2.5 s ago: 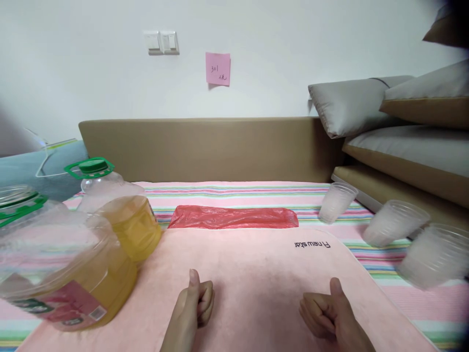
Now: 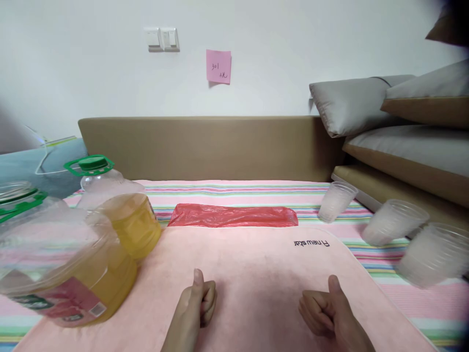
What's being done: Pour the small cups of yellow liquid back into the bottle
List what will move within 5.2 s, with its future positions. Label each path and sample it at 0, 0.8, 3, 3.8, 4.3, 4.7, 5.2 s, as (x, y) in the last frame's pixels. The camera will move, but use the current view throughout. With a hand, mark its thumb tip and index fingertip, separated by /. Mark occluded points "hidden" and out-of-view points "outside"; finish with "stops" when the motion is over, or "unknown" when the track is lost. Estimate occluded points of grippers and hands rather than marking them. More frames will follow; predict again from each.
stack of clear plastic cups: (433, 255) (433, 255) (387, 242) (273, 309) (270, 310) (277, 319) (280, 322)
left hand: (199, 269)/(199, 312) (197, 262)/(197, 311) outside/(265, 311) outside/(237, 277) (266, 347)/(229, 267) outside/(232, 270) outside/(235, 272)
right hand: (325, 274)/(328, 325) (314, 265)/(329, 320) (360, 268)/(387, 234) outside/(281, 267) (312, 327)/(309, 244) (323, 315)/(312, 242) (325, 323)/(312, 247)

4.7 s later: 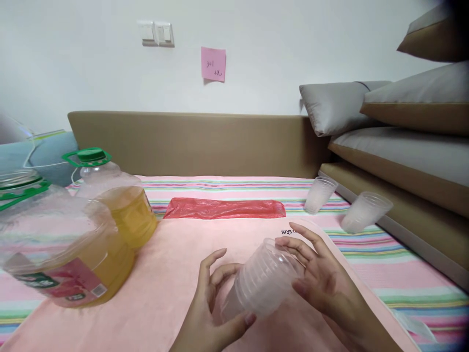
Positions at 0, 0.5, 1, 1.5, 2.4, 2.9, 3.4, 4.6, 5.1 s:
left hand: (253, 313)/(223, 252) (255, 315)/(226, 254) (257, 327)/(229, 256) (257, 328)/(231, 257) (251, 317)/(231, 253) (253, 311)/(239, 260) (250, 308)/(237, 257) (251, 332)/(229, 254) (245, 330)/(230, 253)
right hand: (293, 276)/(292, 225) (294, 280)/(291, 228) (297, 287)/(293, 236) (296, 296)/(281, 234) (261, 301)/(261, 253) (253, 308)/(254, 256) unknown

